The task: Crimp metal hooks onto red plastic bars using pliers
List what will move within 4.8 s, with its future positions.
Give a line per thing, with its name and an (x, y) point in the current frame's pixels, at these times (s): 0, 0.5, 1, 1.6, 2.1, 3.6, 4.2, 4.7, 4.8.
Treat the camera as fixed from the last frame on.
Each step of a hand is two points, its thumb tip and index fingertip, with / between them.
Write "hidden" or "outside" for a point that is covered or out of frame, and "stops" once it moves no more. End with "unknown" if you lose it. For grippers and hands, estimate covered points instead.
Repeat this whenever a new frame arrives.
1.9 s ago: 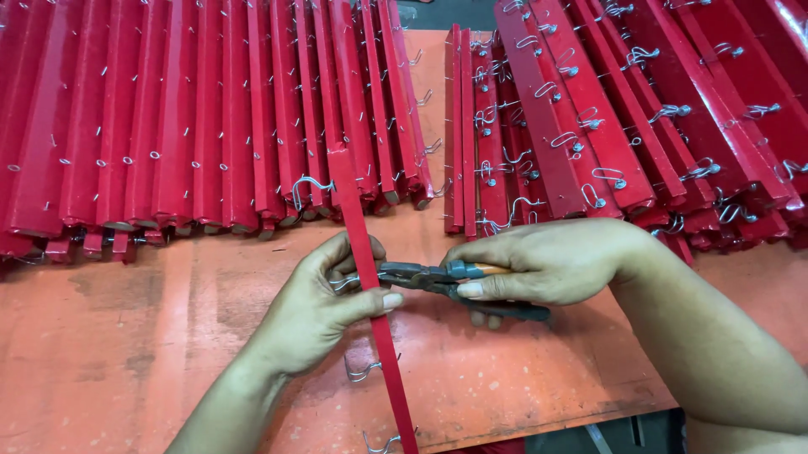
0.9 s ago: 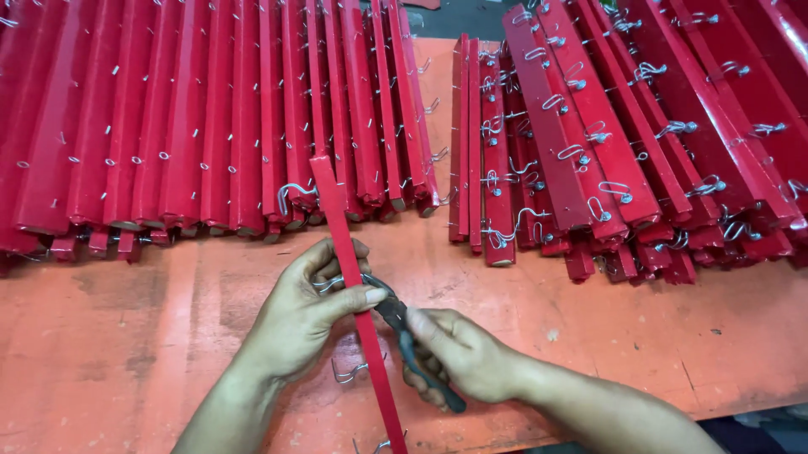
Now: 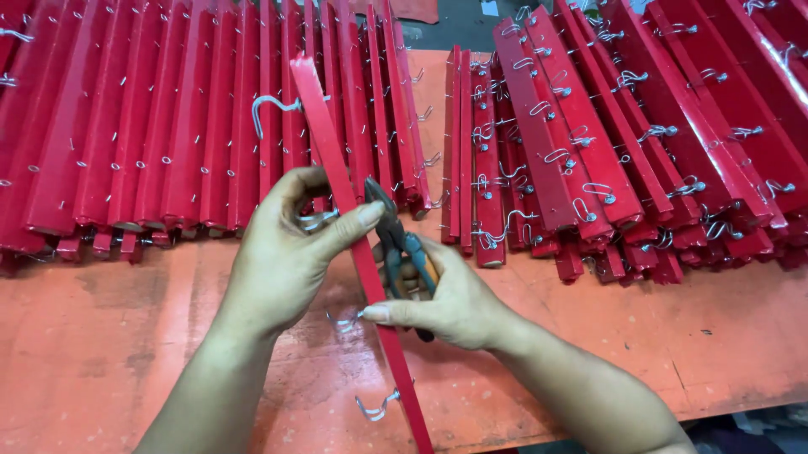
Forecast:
red bar with metal hooks: (366, 267) (361, 288) (361, 303) (344, 320) (343, 323) (352, 332) (343, 334) (353, 323) (354, 320)
pliers with blue and orange handles: (400, 250) (390, 284) (386, 290) (374, 304) (375, 312) (416, 218) (365, 276) (383, 296) (381, 295)
left hand: (375, 209)/(353, 179) (283, 186)/(285, 160) (280, 213)/(284, 162) (295, 198)/(315, 171) (322, 208)/(322, 176) (340, 236)/(331, 193) (332, 234)/(321, 200) (326, 214)/(315, 168) (324, 209)/(305, 160)
right hand: (368, 314)/(381, 270) (362, 350)/(388, 314) (364, 349)/(379, 315) (352, 374)/(368, 331) (351, 385)/(363, 336) (405, 226)/(419, 237) (370, 245)/(377, 310) (370, 338)/(374, 311) (362, 353)/(368, 317)

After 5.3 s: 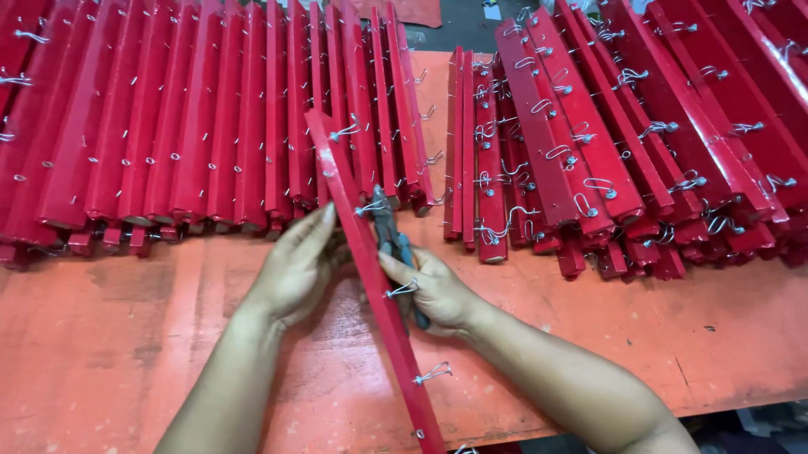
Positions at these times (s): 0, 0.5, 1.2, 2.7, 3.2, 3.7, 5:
red bar with metal hooks: (377, 290) (352, 297) (332, 306) (357, 307) stops
pliers with blue and orange handles: (394, 250) (367, 255) (367, 276) (394, 289) stops
left hand: (336, 213)/(358, 199) (292, 224)/(330, 228) (307, 221)/(310, 235) (348, 243)/(351, 261) (358, 246)/(355, 261) (352, 242)/(355, 261) (347, 239)/(359, 261)
right hand: (371, 257)/(366, 260) (348, 269)/(345, 268) (371, 296)/(368, 265) (382, 228)/(375, 230) (378, 230)/(372, 243) (377, 239)/(366, 230) (383, 232)/(380, 255)

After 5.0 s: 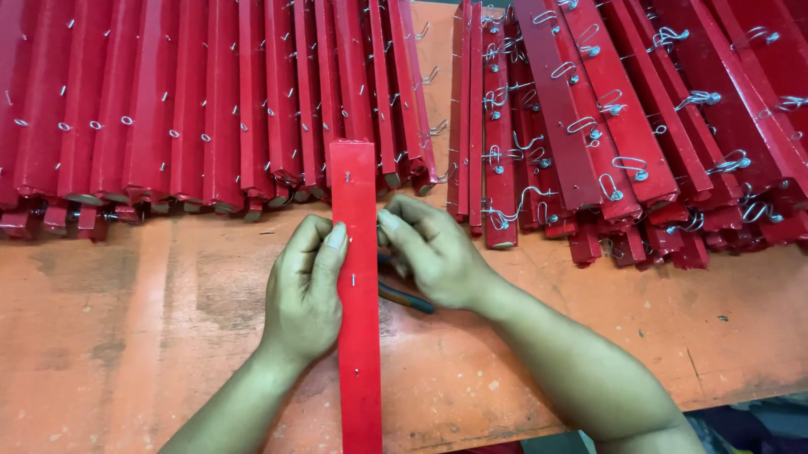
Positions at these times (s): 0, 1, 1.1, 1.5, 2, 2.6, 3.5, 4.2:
right hand: (384, 217)/(380, 243) (393, 207)/(383, 247) (396, 205)/(391, 240) (383, 214)/(387, 245) (383, 221)/(376, 235) (386, 232)/(378, 233) (395, 235)/(386, 226) (387, 215)/(382, 245)

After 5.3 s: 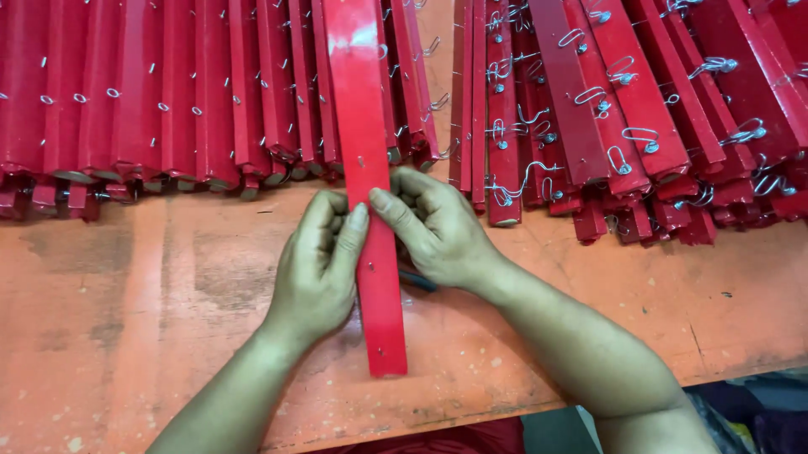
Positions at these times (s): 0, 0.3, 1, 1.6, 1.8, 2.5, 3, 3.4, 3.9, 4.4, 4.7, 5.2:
red bar with metal hooks: (364, 158) (309, 131) (279, 121) (274, 117) (266, 114) (264, 118) (264, 116) (285, 123) (279, 122) (278, 123) (275, 121) (283, 123)
left hand: (365, 210)/(372, 214) (311, 183)/(319, 193) (278, 176)/(290, 185) (275, 172)/(290, 181) (269, 171)/(285, 180) (267, 172)/(284, 185) (271, 168)/(283, 178) (285, 171)/(301, 187) (283, 175)/(295, 187) (280, 174)/(296, 184) (280, 176)/(288, 182) (283, 176)/(301, 188)
right hand: (374, 192)/(380, 212) (368, 216)/(371, 234) (350, 250)/(350, 267) (350, 245)/(358, 281) (356, 246)/(360, 267) (354, 266)/(340, 258) (357, 245)/(350, 256) (358, 274)/(348, 265) (357, 267)/(343, 255) (358, 256)/(349, 268) (351, 248)/(353, 274) (368, 278)/(350, 262)

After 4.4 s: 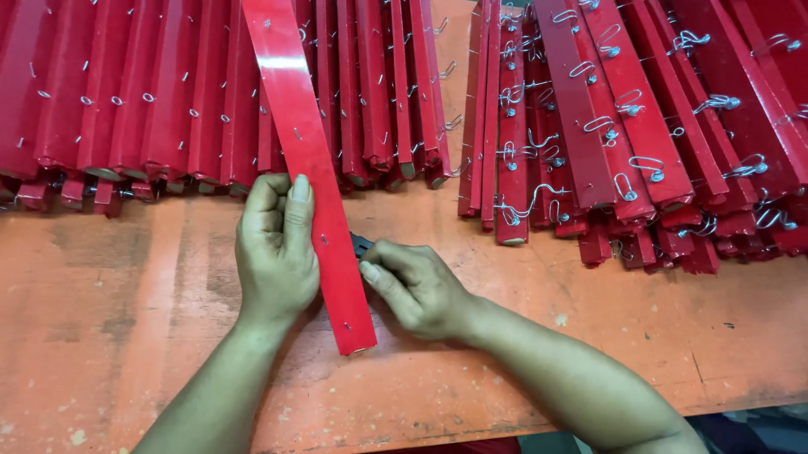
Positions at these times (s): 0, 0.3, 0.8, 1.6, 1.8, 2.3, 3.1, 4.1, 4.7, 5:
red bar with metal hooks: (302, 135) (298, 133) (307, 135) (305, 136) (293, 134) (296, 136) (294, 136) (234, 95) (79, 4) (79, 25)
left hand: (300, 183)/(314, 193) (300, 185)/(306, 191) (303, 185)/(319, 197) (299, 184)/(311, 195) (295, 185)/(307, 193) (300, 187)/(311, 194) (292, 184)/(311, 194) (229, 146)/(258, 186) (166, 183)/(120, 126) (154, 190)/(123, 140)
right hand: (369, 266)/(360, 277) (362, 258)/(363, 283) (380, 287)/(362, 271) (371, 272)/(361, 279) (368, 262)/(368, 285) (367, 257)/(369, 283) (368, 269)/(364, 279) (291, 224)/(302, 203) (128, 107)/(155, 91) (103, 75)/(139, 90)

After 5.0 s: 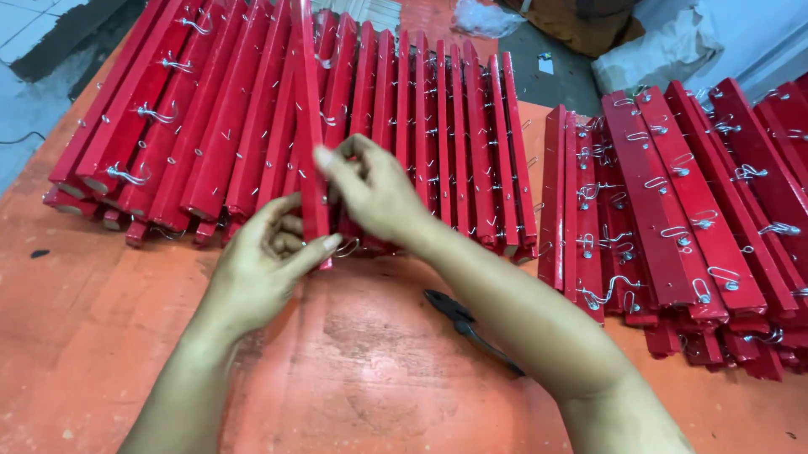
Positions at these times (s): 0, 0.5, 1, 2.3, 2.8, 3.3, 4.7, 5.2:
red bar with metal hooks: (309, 120) (273, 89) (204, 72) (116, 76) (77, 62) (68, 63) (164, 89) (181, 81)
left hand: (330, 246)/(301, 200) (236, 213)/(233, 180) (170, 177)/(156, 164) (107, 158)/(66, 147) (66, 160)/(38, 155) (44, 162)/(33, 171) (133, 163)/(126, 163) (164, 164)/(140, 160)
right hand: (320, 157)/(327, 166) (300, 95)/(306, 103) (249, 69)/(255, 76) (202, 38)/(192, 48) unknown

